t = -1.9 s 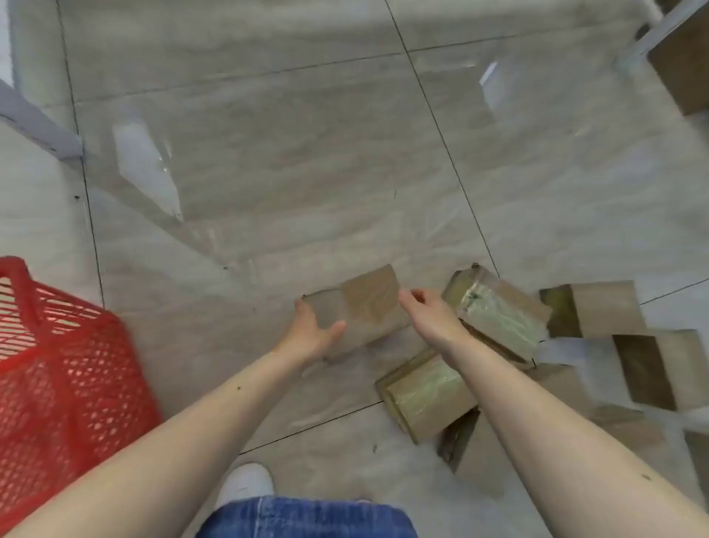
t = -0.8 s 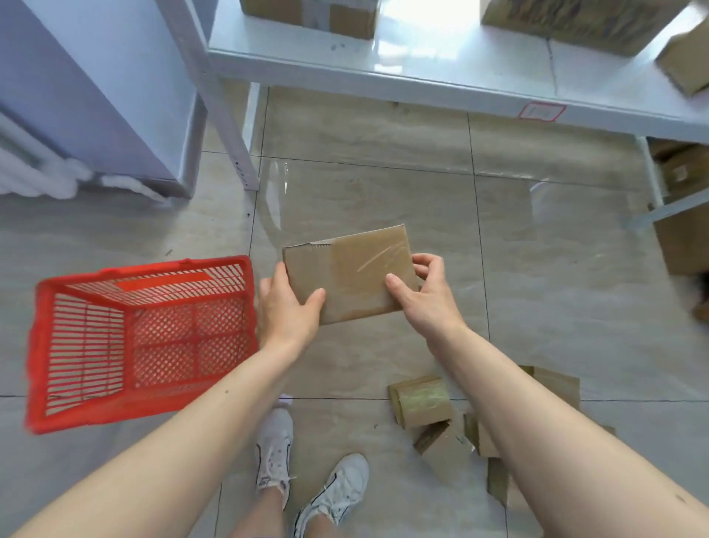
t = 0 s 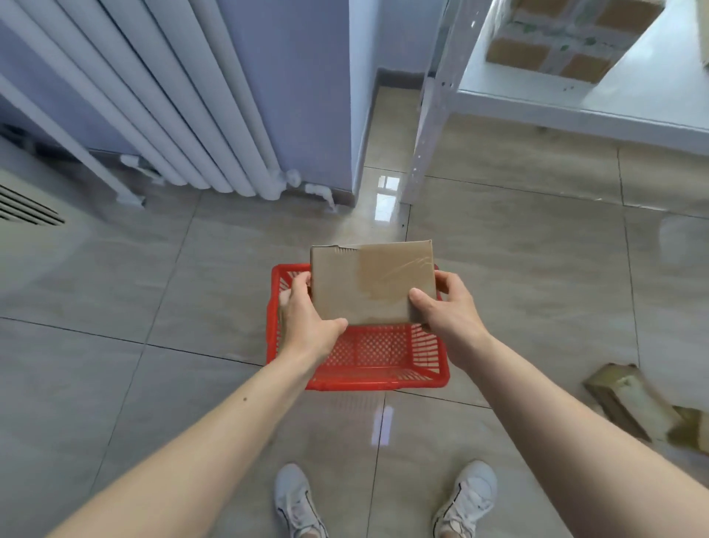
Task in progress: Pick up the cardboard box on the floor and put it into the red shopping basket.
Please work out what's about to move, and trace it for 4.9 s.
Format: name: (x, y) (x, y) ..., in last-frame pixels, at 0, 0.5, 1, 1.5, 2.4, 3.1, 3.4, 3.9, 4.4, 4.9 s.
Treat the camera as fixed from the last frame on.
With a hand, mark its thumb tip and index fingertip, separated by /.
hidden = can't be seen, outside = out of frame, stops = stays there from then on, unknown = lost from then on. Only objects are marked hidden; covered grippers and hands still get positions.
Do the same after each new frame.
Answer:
plain cardboard box with a brown patch: (372, 283) (349, 290) (335, 306) (331, 310) stops
left hand: (344, 321)/(309, 273) (315, 314)/(294, 282) (311, 323)/(299, 303) (318, 321)/(302, 308) (329, 296)/(320, 294) (497, 341)/(485, 335) (652, 405)/(622, 394) outside outside (655, 390)/(632, 370)
right hand: (413, 288)/(423, 275) (384, 297)/(386, 280) (356, 314)/(362, 300) (347, 317)/(354, 304) (372, 309)/(377, 308) (548, 391)/(544, 386) (686, 454)/(675, 449) outside outside (678, 429)/(684, 439)

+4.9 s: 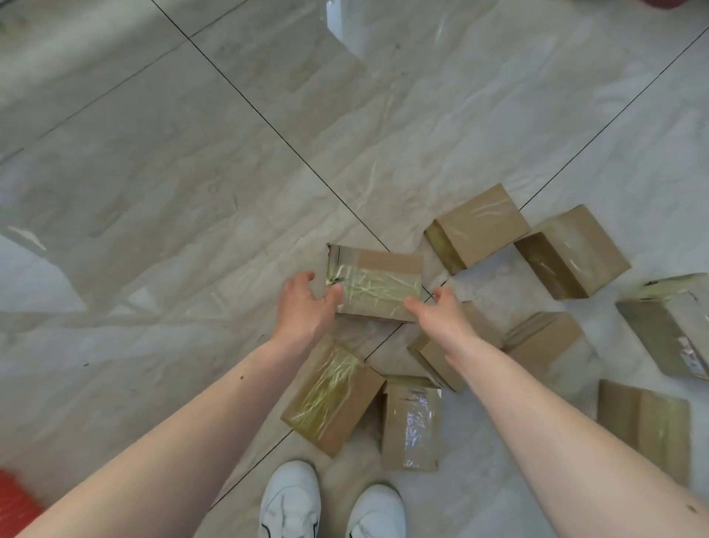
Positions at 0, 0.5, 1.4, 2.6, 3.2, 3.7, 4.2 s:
cardboard box with wrinkled yellowish tape: (374, 284) (370, 269) (6, 276) hidden outside outside outside
left hand: (337, 280)/(310, 269) (334, 273)/(331, 277) unknown
right hand: (409, 294)/(438, 284) (408, 276)/(423, 270) unknown

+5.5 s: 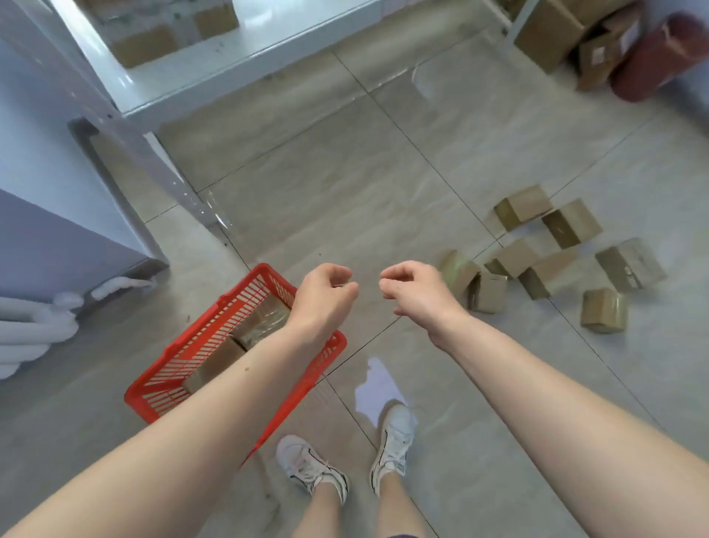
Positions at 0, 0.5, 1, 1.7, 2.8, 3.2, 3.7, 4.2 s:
creased cardboard box, half covered in tape: (551, 274) (551, 274) (551, 274) (551, 274) (551, 274) (555, 275) (608, 255) (673, 215)
left hand: (354, 283)/(351, 271) (527, 291)/(516, 279) (585, 272)/(572, 265) (599, 224)/(589, 222) (562, 265)/(541, 255) (555, 273)/(534, 261) (609, 246)/(592, 236) (675, 205)/(654, 187)
right hand: (381, 283)/(378, 277) (574, 307)/(569, 300) (643, 296)/(643, 289) (634, 251)/(630, 248) (589, 265)/(595, 262) (575, 269)/(576, 269) (637, 250)/(640, 252) outside

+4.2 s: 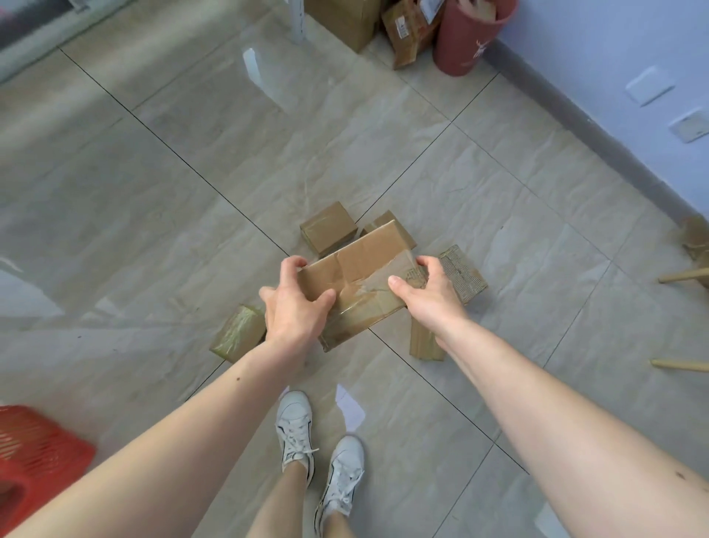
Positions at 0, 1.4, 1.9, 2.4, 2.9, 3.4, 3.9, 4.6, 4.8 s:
creased cardboard box, half covered in tape: (360, 284) outside outside outside outside outside outside outside hidden
left hand: (330, 286)/(309, 262) outside outside outside outside outside outside outside unknown
right hand: (390, 275)/(414, 258) outside outside outside outside outside outside outside unknown

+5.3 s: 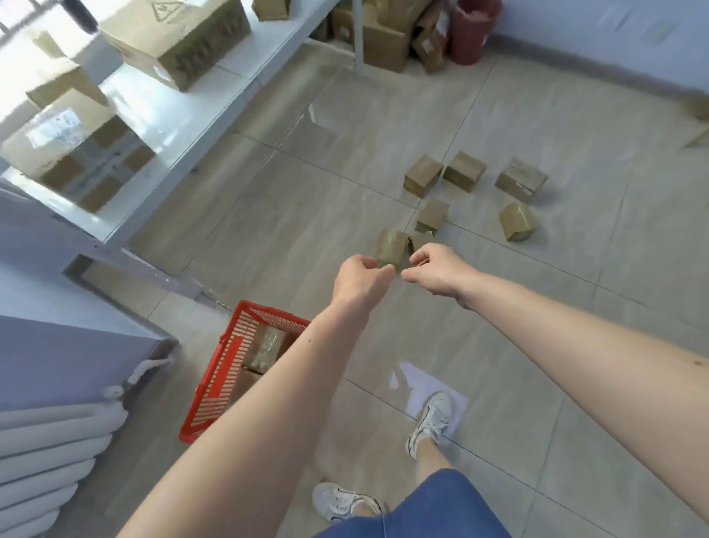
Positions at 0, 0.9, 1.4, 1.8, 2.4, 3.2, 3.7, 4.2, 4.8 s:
torn corrugated cardboard box with white label: (521, 180) (521, 180) (521, 180) (521, 180) (521, 180) (535, 162) (569, 82) (557, 70) (443, 146)
left hand: (390, 267)/(386, 266) (585, 84)/(568, 92) (640, 52)/(638, 53) (609, 51)/(591, 58) (543, 137)/(525, 137) (537, 146)/(516, 146) (575, 59)/(549, 69) (555, 53)/(532, 51) (427, 134)/(407, 157)
right hand: (401, 271)/(409, 260) (609, 103)/(610, 106) (668, 67)/(668, 71) (638, 64)/(638, 70) (564, 144)/(567, 149) (553, 151)/(555, 156) (593, 68)/(595, 72) (584, 46)/(579, 50) (459, 112)/(453, 112)

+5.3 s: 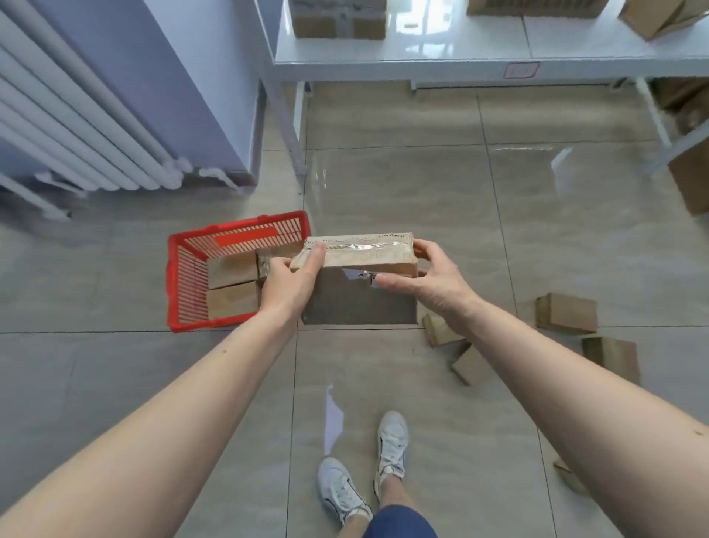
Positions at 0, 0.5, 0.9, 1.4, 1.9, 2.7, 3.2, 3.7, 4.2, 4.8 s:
torn corrugated cardboard box with white label: (359, 280) (290, 244) (249, 238) (255, 259) (281, 291) stops
left hand: (322, 236)/(304, 261) (269, 245)/(247, 241) (224, 241)/(214, 237) (227, 261)/(218, 255) (257, 288)/(260, 289) (258, 288)/(256, 286) (256, 260)/(254, 263) (314, 281)/(315, 282) (412, 324)/(400, 317) (464, 301)/(447, 295)
right hand: (373, 283)/(401, 242) (298, 220)/(312, 217) (253, 216)/(271, 215) (265, 249)/(275, 244) (281, 281)/(303, 275) (280, 284)/(294, 278) (280, 271)/(290, 267) (347, 295)/(363, 298) (459, 344)/(469, 346) (506, 322)/(518, 328)

